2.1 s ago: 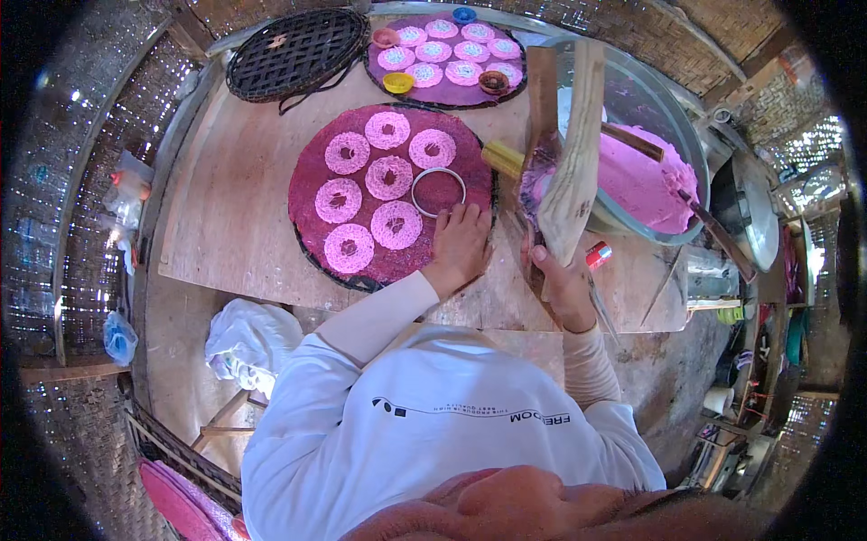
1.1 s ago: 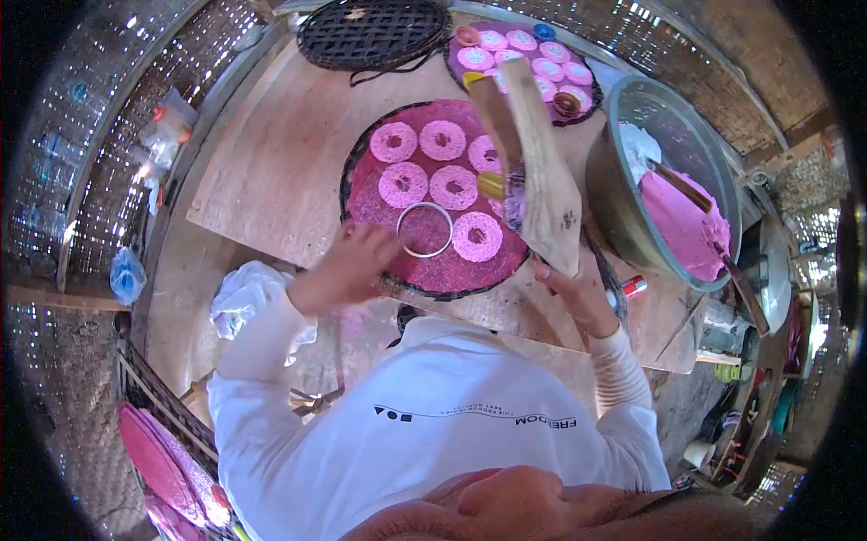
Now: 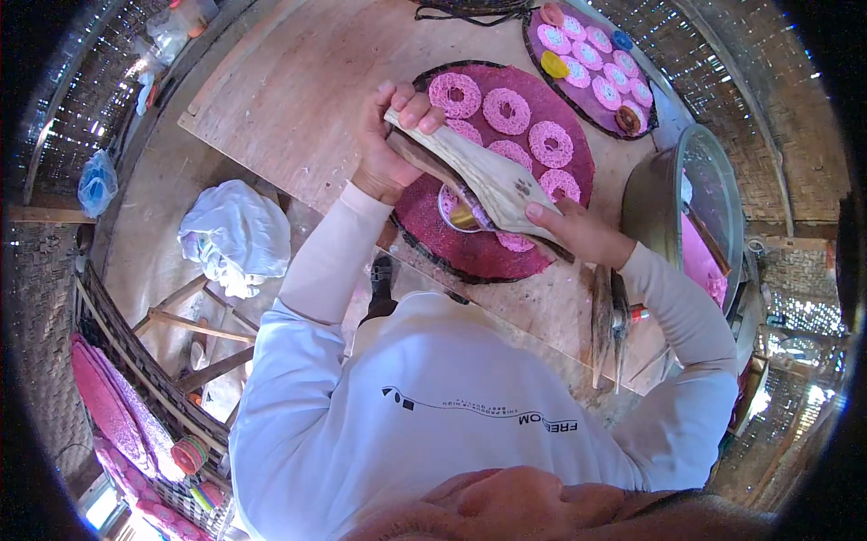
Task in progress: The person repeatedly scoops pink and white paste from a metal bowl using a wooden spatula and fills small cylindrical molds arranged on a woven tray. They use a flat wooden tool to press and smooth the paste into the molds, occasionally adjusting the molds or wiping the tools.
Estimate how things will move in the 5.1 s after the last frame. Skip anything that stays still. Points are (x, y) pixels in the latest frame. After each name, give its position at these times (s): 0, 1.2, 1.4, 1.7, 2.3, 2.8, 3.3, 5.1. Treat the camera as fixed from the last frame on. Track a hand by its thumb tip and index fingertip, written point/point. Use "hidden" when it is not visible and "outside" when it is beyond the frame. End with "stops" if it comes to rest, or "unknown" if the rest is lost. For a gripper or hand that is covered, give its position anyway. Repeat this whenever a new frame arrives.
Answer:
white ring mold: (465, 206) (465, 206) (465, 206) (468, 203) (411, 177) hidden hidden hidden
pale wooden press plunger: (488, 179) (504, 136) (434, 116) (305, 128) (277, 153) (414, 183) (686, 263) (733, 172)
wooden press with brass barrel: (467, 203) (470, 153) (395, 158) (288, 174) (273, 197) (273, 211) (519, 225) (709, 223)
long wooden spatula with pink paste: (731, 351) (731, 351) (731, 351) (731, 351) (731, 351) (731, 351) (731, 351) (730, 312)
left hand: (388, 82)/(388, 112) (507, 208)/(525, 137) (463, 158)/(455, 117) (344, 155)/(332, 140) (321, 173)/(305, 156) (459, 209)/(457, 153) (523, 263)/(543, 235) (727, 206)/(725, 157)
right hand: (527, 209)/(539, 228) (563, 174)/(530, 197) (519, 210)/(514, 162) (463, 235)/(483, 159) (418, 210)/(414, 140) (573, 93)/(546, 74) (659, 229)/(712, 181) (727, 320)/(726, 318)

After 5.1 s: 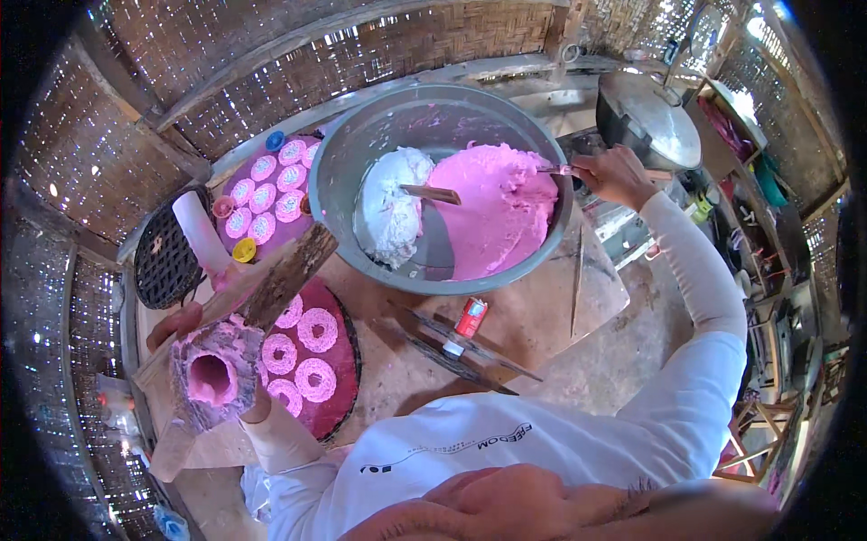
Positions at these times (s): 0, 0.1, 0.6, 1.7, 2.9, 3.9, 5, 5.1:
pale wooden press plunger: (217, 277) (219, 274) (230, 252) (191, 280) (194, 261) (302, 342) (203, 376) (193, 368)
wooden press with brass barrel: (217, 372) (217, 369) (278, 329) (252, 284) (231, 325) (192, 366) (220, 408) (201, 413)
long wooden spatula with pink paste: (566, 170) (579, 186) (563, 267) (326, 320) (567, 183) (597, 207) stops
left hand: (213, 338)/(187, 314) (214, 329)/(187, 308) (266, 299)/(239, 279) (226, 281)/(222, 274) (203, 301)/(183, 297) (209, 364)/(200, 353) (240, 415)/(217, 394) (197, 433)/(172, 390)
right hand: (582, 172)/(581, 171) (582, 185)/(582, 186) (587, 274)/(580, 262) (370, 343)/(370, 327) (578, 195)/(581, 193) (303, 332)/(279, 325) (241, 416)/(248, 401) (228, 405)/(235, 396)

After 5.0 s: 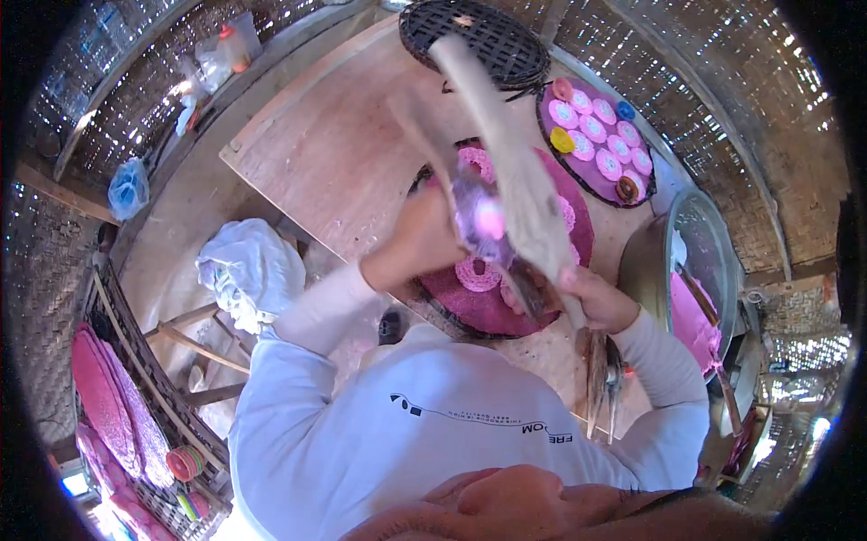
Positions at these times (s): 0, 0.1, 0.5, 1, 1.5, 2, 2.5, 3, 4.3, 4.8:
white ring mold: (431, 242) (431, 242) (431, 242) (431, 242) (431, 242) (431, 242) (431, 242) (431, 240) (545, 365) (545, 365)
pale wooden press plunger: (526, 189) (542, 178) (482, 177) (454, 193) (466, 202) (435, 205) (501, 173) (330, 137) (372, 94) (374, 98)
wooden press with brass barrel: (481, 220) (482, 206) (439, 217) (425, 214) (443, 232) (415, 231) (463, 189) (342, 183) (367, 125) (353, 120)
dark wooden press plunger: (593, 379) (593, 379) (593, 379) (593, 379) (593, 379) (593, 379) (593, 379) hidden (588, 362) (588, 272)
dark wooden press with red barrel: (614, 372) (614, 372) (614, 372) (614, 372) (614, 372) (614, 372) (614, 372) hidden (610, 370) (557, 260)
left hand: (491, 251)/(493, 208) (467, 219)/(486, 151) (339, 100)/(399, 74) (343, 121)/(361, 130) (358, 140)/(373, 146) (328, 136)/(339, 148) (402, 174)/(444, 147) (371, 189)/(365, 174) (380, 123)/(370, 106) (503, 128)/(522, 93)
right hand: (552, 276)/(517, 253) (565, 258)/(522, 239) (536, 216)/(507, 239) (507, 220)/(489, 248) (515, 220)/(508, 253) (484, 227)/(495, 260) (537, 211)/(515, 214) (436, 268)/(441, 203) (586, 389)/(627, 383) (585, 344)/(590, 301)

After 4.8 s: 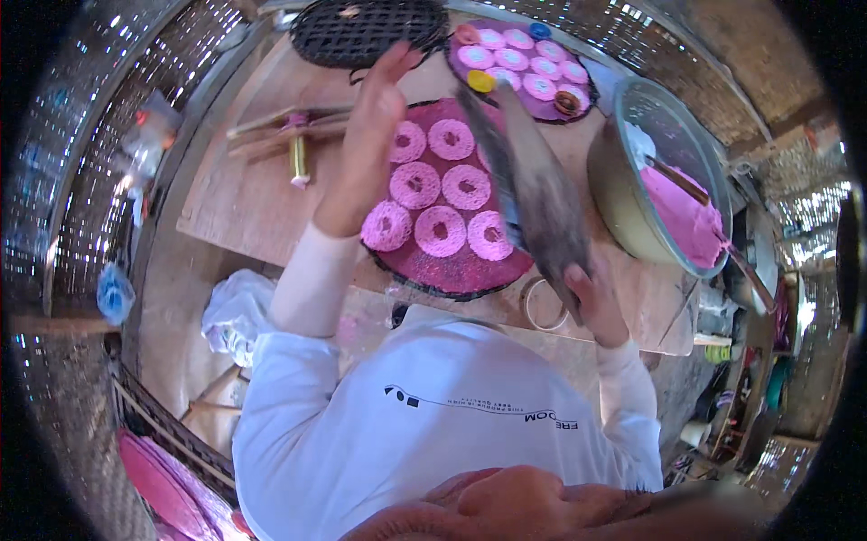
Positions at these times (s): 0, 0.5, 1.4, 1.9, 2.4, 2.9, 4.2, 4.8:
dark wooden press plunger: (545, 196) (402, 176) (391, 169) (449, 196) (434, 154) (419, 150) (480, 111) (562, 198)
dark wooden press with red barrel: (507, 196) (388, 213) (389, 203) (439, 223) (430, 187) (416, 176) (476, 145) (510, 177)
left hand: (377, 91)/(398, 52) (271, 122)/(295, 135) (269, 124)/(288, 147) (350, 137)/(359, 162) (323, 100)/(337, 122) (326, 107)/(331, 125) (386, 67)/(432, 54) (529, 176)/(536, 139)
right hand: (565, 270)/(559, 225) (440, 164)/(429, 213) (443, 162)/(439, 196) (483, 193)/(497, 233) (470, 152)/(476, 196) (450, 146)/(476, 183) (520, 127)/(513, 162) (596, 77)/(598, 65)

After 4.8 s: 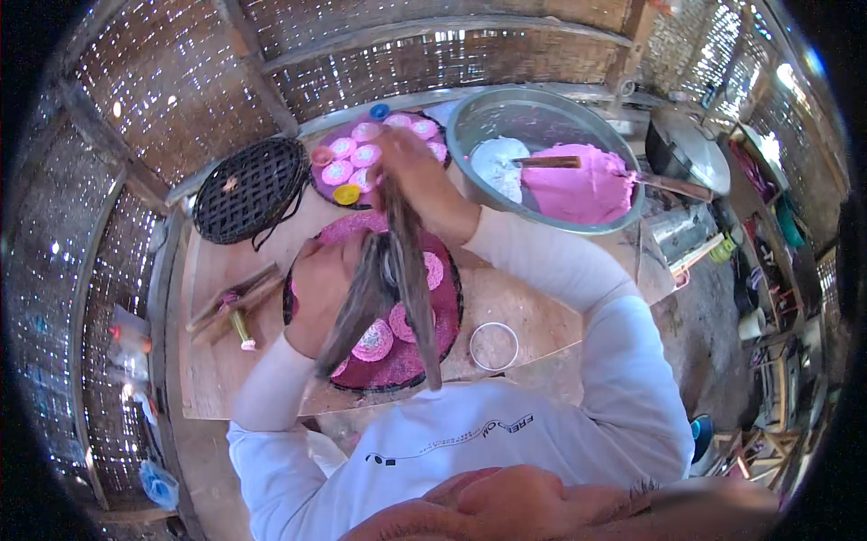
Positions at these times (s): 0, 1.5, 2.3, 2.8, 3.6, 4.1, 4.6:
dark wooden press plunger: (412, 277) (444, 119) (457, 112) (458, 116) (446, 83) (397, 98) (387, 95)
dark wooden press with red barrel: (366, 287) (460, 158) (471, 154) (471, 159) (466, 139) (435, 127) (427, 129)
wooden spatula with white paste: (546, 162) (537, 163) (533, 199) (552, 200) (620, 142) (592, 159) (590, 113)
left hand: (385, 273)/(372, 242) (480, 147)/(464, 135) (481, 136)/(466, 124) (482, 143)/(469, 127) (455, 106)/(438, 101) (436, 132)/(424, 98) (444, 123)/(414, 105)
right hand: (374, 164)/(381, 146) (537, 170)/(538, 170) (534, 211)/(534, 211) (559, 211)/(560, 209) (637, 161)/(623, 146) (620, 188)/(605, 159) (604, 129)/(586, 105)

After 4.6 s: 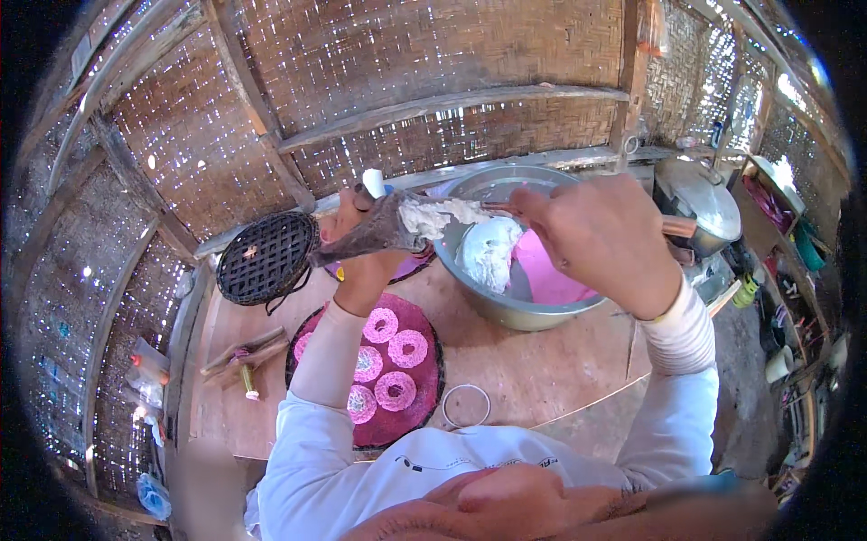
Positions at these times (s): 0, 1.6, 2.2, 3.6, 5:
dark wooden press plunger: (368, 191) (360, 209) (369, 211) (406, 343) (376, 334)
dark wooden press with red barrel: (404, 220) (394, 229) (402, 230) (283, 296) (371, 371)
wooden spatula with white paste: (508, 210) (523, 282) (465, 311) (526, 244) (526, 244)
left hand: (418, 215)/(393, 198) (418, 228)/(396, 209) (400, 239)/(373, 215) (295, 312)/(298, 296) (257, 314)/(298, 280)
right hand: (538, 219)/(521, 197) (529, 306)/(527, 301) (503, 318)/(494, 295) (432, 303)/(384, 347) (430, 333)/(430, 372)

